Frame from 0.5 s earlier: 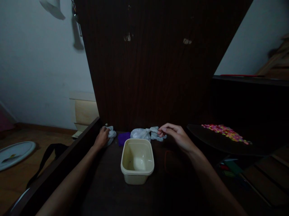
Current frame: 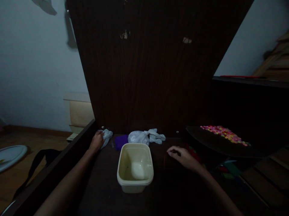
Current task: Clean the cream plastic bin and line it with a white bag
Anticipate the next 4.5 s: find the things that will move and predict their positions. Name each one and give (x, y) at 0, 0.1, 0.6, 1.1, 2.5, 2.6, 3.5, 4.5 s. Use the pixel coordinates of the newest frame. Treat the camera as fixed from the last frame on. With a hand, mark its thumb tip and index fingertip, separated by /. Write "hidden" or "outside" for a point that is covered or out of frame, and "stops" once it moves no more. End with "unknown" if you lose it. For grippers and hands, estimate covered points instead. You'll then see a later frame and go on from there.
crumpled empty white plastic bag: (105, 138) (106, 137) (109, 137) (105, 137) (102, 145) (93, 151) stops
white plastic bag with paper scraps: (142, 137) (142, 137) (142, 137) (142, 137) (142, 137) (142, 137) (142, 134) (148, 144)
thin red plastic rim: (173, 168) (173, 168) (174, 168) (174, 159) (174, 152) (174, 150) hidden hidden
right hand: (168, 152)/(167, 155) (170, 157)/(168, 157) (175, 190)/(169, 160) (173, 171)/(168, 152) (165, 151)/(161, 149) (161, 146)/(157, 143) (146, 123)/(145, 124) (160, 112)/(157, 112)

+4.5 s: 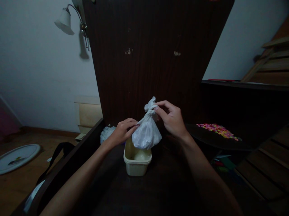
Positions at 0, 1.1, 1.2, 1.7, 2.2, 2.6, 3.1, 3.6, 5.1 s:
white plastic bag with paper scraps: (146, 131) (140, 147) (140, 147) (139, 144) (137, 141) (144, 131) (140, 138) (144, 134) (137, 113)
left hand: (138, 126)/(141, 127) (141, 130)/(140, 130) (141, 130)/(140, 131) (140, 127)/(140, 129) (142, 117)/(142, 118) (148, 114)/(147, 113) (148, 110)/(147, 113) (147, 113)/(148, 109) (139, 85)/(141, 86)
right hand: (154, 107)/(153, 107) (144, 126)/(144, 125) (143, 126)/(145, 124) (145, 126)/(150, 121) (149, 115)/(159, 113) (150, 110)/(158, 109) (155, 106)/(161, 106) (153, 106)/(159, 106) (144, 90)/(145, 89)

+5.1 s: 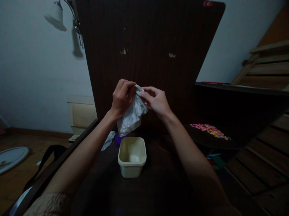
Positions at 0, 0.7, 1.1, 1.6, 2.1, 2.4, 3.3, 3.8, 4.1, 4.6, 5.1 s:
white plastic bag with paper scraps: (132, 115) (140, 125) (139, 125) (141, 129) (136, 125) (143, 132) (145, 129) (140, 122) (145, 119) (150, 114) (151, 99)
left hand: (133, 87)/(136, 87) (140, 112)/(141, 113) (140, 111)/(141, 112) (139, 117)/(139, 119) (135, 116)/(136, 116) (137, 121)/(139, 121) (131, 113)/(130, 112) (137, 97)/(138, 100) (137, 95)/(136, 95) (139, 124)/(141, 117) (143, 112)/(139, 116)
right hand: (139, 92)/(140, 91) (144, 110)/(143, 109) (149, 113)/(147, 112) (145, 115)/(143, 114) (147, 118)/(146, 117) (145, 118)/(144, 117) (150, 121)/(147, 123) (140, 127)/(143, 121) unknown

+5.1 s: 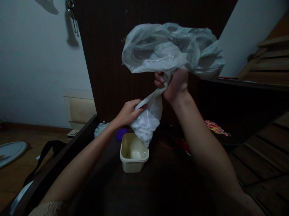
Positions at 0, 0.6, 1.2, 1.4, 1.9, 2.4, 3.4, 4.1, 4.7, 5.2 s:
white plastic bag with paper scraps: (156, 93) (144, 119) (136, 126) (135, 125) (137, 128) (138, 125) (136, 129) (127, 152) (131, 155) (133, 155)
left hand: (146, 107)/(142, 112) (144, 141)/(140, 144) (137, 123)/(135, 123) (132, 117)/(131, 115) (138, 107)/(135, 105) (131, 106)/(135, 107) (139, 115)/(136, 108) (143, 139)/(143, 133) (131, 135)/(133, 129) (134, 142)/(130, 137)

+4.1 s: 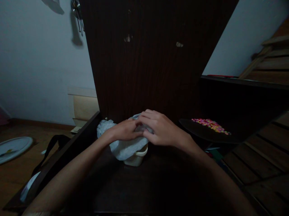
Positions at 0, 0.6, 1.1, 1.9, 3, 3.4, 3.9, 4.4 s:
white plastic bag with paper scraps: (129, 145) (132, 149) (134, 148) (131, 140) (133, 149) (133, 147) (132, 153) (134, 157)
left hand: (144, 134)/(143, 128) (133, 131)/(134, 125) (135, 137)/(131, 133) (124, 113)/(123, 121) (118, 124)/(114, 120) (112, 129)/(112, 124) unknown
right hand: (148, 128)/(140, 127) (150, 139)/(144, 140) (155, 135)/(149, 137) (160, 137)/(154, 138) (162, 164)/(164, 173) (155, 152)/(156, 156) (146, 141)/(144, 141) (148, 146)/(147, 146)

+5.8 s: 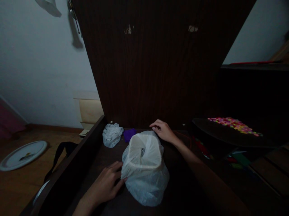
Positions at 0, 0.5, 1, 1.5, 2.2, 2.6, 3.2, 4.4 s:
white plastic bag with paper scraps: (145, 167) (139, 170) (139, 171) (140, 171) (147, 172) (146, 174) (148, 174) (149, 176)
cream plastic bin: (144, 158) (144, 159) (142, 159) (143, 158) (148, 161) (148, 163) stops
left hand: (124, 177)/(126, 180) (110, 154)/(115, 151) (136, 152)/(138, 150) (134, 155)/(136, 136) (129, 148)/(129, 149) (132, 143)/(132, 141) (129, 161)/(133, 153) (144, 180)/(138, 179)
right hand: (154, 128)/(150, 128) (147, 161)/(136, 157) (145, 161)/(143, 156) (153, 179)/(155, 135) (167, 161)/(169, 165) (172, 176)/(169, 173) (150, 142)/(146, 136) (150, 142)/(147, 139)

